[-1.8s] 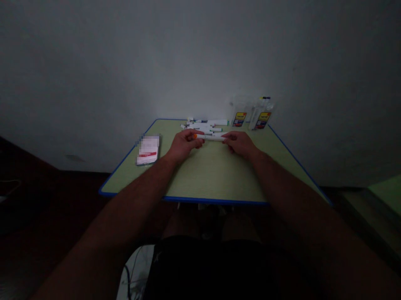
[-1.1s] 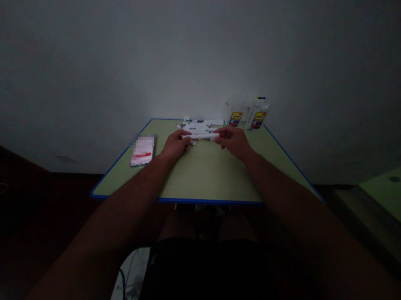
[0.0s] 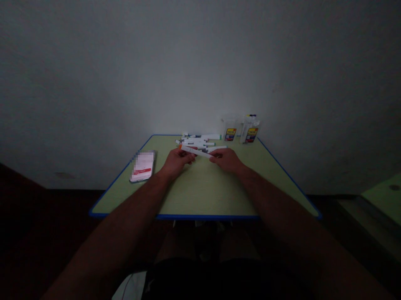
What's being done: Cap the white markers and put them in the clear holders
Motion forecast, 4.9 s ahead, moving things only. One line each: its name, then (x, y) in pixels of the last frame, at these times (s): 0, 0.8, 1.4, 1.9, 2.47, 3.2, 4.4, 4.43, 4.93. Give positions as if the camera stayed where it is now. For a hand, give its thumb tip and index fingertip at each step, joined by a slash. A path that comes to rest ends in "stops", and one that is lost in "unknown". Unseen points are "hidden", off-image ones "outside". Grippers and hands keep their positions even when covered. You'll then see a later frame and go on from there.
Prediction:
white marker with orange ends: (197, 152) (191, 146) (197, 154) (199, 156) (204, 152) (208, 151) (213, 147) (214, 146) (228, 138)
right hand: (210, 159)/(207, 156) (209, 156)/(208, 154) (207, 157)/(205, 150) (206, 159)/(205, 151) (216, 148)/(218, 146) (222, 150)/(220, 148) (226, 138)/(230, 140) (227, 138)/(230, 140) (242, 126)/(244, 127)

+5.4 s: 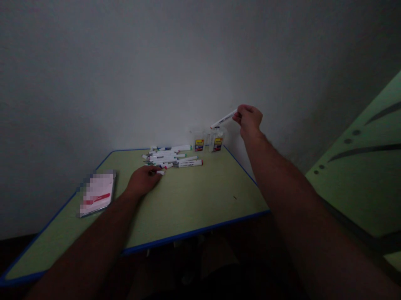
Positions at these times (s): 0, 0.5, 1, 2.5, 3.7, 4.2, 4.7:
white marker with orange ends: (225, 118) (226, 121) (221, 134) (219, 136) hidden (219, 138) (219, 138)
right hand: (238, 105)/(240, 106) (233, 107)/(234, 107) (222, 122)/(223, 121) (223, 130)/(220, 127) unknown

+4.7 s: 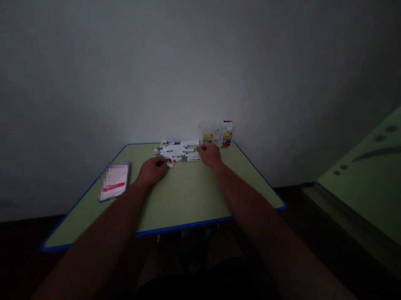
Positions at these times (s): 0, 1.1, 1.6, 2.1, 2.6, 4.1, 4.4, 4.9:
white marker with red end: (194, 157) (194, 157) (195, 160) (196, 160) (194, 161) (193, 160) (199, 163) (200, 163)
left hand: (166, 165)/(166, 161) (157, 165)/(160, 162) (158, 166)/(161, 162) (159, 166)/(161, 162) (160, 167)/(163, 162) (165, 170)/(168, 161) stops
right hand: (199, 146)/(199, 150) (212, 145)/(209, 145) (204, 161)/(199, 155) (203, 161)/(198, 155) (202, 163)/(197, 157) (198, 161)/(194, 158) (197, 159)/(195, 159) (197, 158)/(200, 160)

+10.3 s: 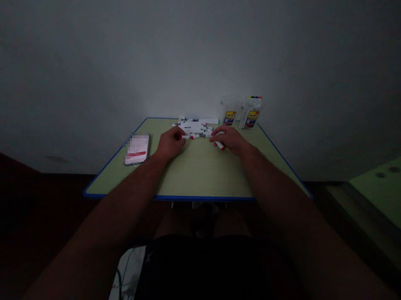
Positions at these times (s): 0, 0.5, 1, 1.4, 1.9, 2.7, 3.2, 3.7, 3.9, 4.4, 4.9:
white marker with red end: (218, 143) (218, 143) (218, 143) (216, 141) (212, 141) (209, 142) stops
white marker cap with red tip: (185, 137) (185, 137) (185, 136) (185, 136) (185, 136) (188, 139) (190, 141) (192, 142) stops
left hand: (184, 140)/(184, 137) (184, 140)/(184, 137) (184, 140)/(184, 137) (183, 139)/(182, 135) (185, 140)/(183, 135) (187, 144)/(186, 138) (189, 145)/(188, 140) (191, 146)/(191, 141) (191, 146)/(191, 142) (192, 146)/(191, 141) (195, 146)/(194, 140)
right hand: (210, 140)/(212, 136) (210, 141)/(212, 136) (210, 141)/(213, 135) (209, 142)/(211, 138) (210, 143)/(210, 142) (210, 143)/(210, 143) (209, 144)/(210, 143) (209, 145)/(209, 145) (209, 145)/(209, 145) (209, 145)/(209, 145) (209, 144)/(206, 144)

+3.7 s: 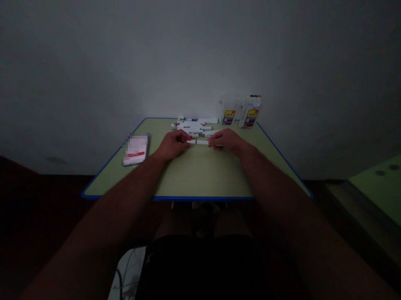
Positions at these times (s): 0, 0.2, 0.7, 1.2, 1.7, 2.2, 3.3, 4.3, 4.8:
white marker with red end: (207, 142) (207, 143) (207, 143) (205, 142) (202, 142) (200, 137) (196, 136) stops
white marker cap with red tip: (191, 142) (191, 142) (192, 142) (193, 141) (190, 141) (185, 140) (181, 138) stops
right hand: (209, 144)/(209, 144) (208, 144)/(209, 145) (209, 144)/(208, 145) (208, 144)/(206, 143) (207, 143)/(205, 142) (205, 141)/(204, 134) (206, 135)/(210, 130) (210, 136)/(213, 134) (210, 135)/(213, 133)

